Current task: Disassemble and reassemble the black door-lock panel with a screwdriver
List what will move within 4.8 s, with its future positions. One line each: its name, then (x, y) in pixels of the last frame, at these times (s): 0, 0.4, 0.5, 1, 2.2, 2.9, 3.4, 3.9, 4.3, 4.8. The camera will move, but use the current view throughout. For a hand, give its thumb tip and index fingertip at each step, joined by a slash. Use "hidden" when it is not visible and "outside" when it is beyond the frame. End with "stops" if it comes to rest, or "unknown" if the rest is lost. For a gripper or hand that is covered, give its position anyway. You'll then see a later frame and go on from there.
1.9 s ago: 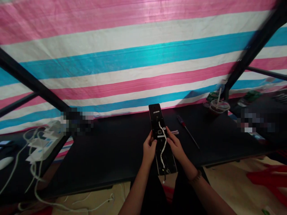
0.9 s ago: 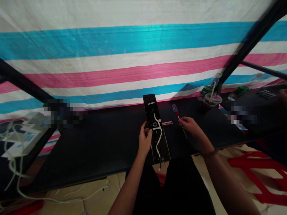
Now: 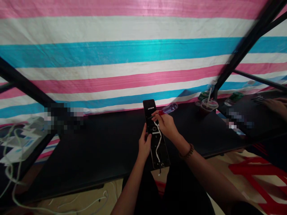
screwdriver with purple and red handle: (161, 113) (159, 110) (158, 109) (149, 109) (147, 103) (146, 105) (150, 107) (151, 106) (161, 105) (168, 109)
left hand: (151, 134)/(145, 124) (152, 133)/(145, 124) (151, 133)/(145, 124) (151, 132)/(145, 124) (152, 134)/(145, 124) (151, 134)/(145, 125) (149, 120)/(148, 113) (147, 118)/(148, 115) (147, 117)/(148, 116) (144, 122)/(145, 120)
right hand: (157, 114)/(153, 116) (155, 111)/(151, 113) (154, 111)/(151, 113) (144, 112)/(146, 114) (146, 109)/(142, 108) (143, 109)/(143, 110) (144, 108)/(144, 110) (148, 110)/(146, 113) (154, 108)/(152, 110) (158, 111)/(156, 113)

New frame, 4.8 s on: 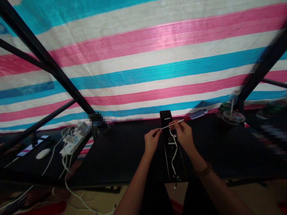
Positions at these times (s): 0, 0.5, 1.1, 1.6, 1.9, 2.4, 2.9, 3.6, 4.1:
screwdriver with purple and red handle: (184, 120) (184, 120) (176, 120) (186, 120) (192, 116) (179, 101) (173, 101) stops
left hand: (161, 131)/(161, 129) (160, 132)/(158, 129) (163, 130)/(162, 125) (162, 128)/(161, 125) (156, 134)/(158, 133) (160, 144)/(158, 138) (166, 149)/(163, 140) stops
right hand: (174, 122)/(172, 124) (176, 121)/(174, 122) (170, 122)/(168, 123) (177, 121)/(173, 123) (180, 116)/(177, 118) (174, 103)/(173, 106) (170, 105)/(169, 108) (169, 103)/(171, 107) (170, 104)/(169, 105)

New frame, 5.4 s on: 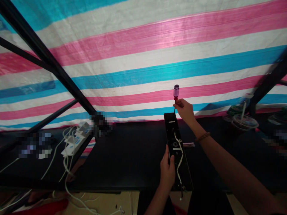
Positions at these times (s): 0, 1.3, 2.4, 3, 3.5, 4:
screwdriver with purple and red handle: (176, 99) (179, 99) (183, 100) (183, 102) (193, 127) (207, 137)
left hand: (172, 155)/(167, 145) (172, 155)/(167, 145) (172, 155)/(167, 145) (172, 154)/(167, 145) (165, 147)/(164, 142) (155, 144)/(155, 145)
right hand: (173, 104)/(174, 104) (174, 103)/(174, 106) (178, 104)/(177, 106) (178, 106)/(177, 106) (186, 129)/(185, 129) (202, 139)/(203, 143)

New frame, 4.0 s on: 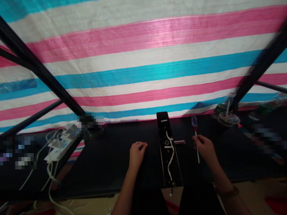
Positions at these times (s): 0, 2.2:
screwdriver with purple and red handle: (196, 135) (189, 141)
black door-lock cover plate: (169, 148) (233, 132)
left hand: (147, 144)/(148, 144) (164, 151)/(166, 146)
right hand: (192, 136)/(193, 141) (237, 130)/(231, 130)

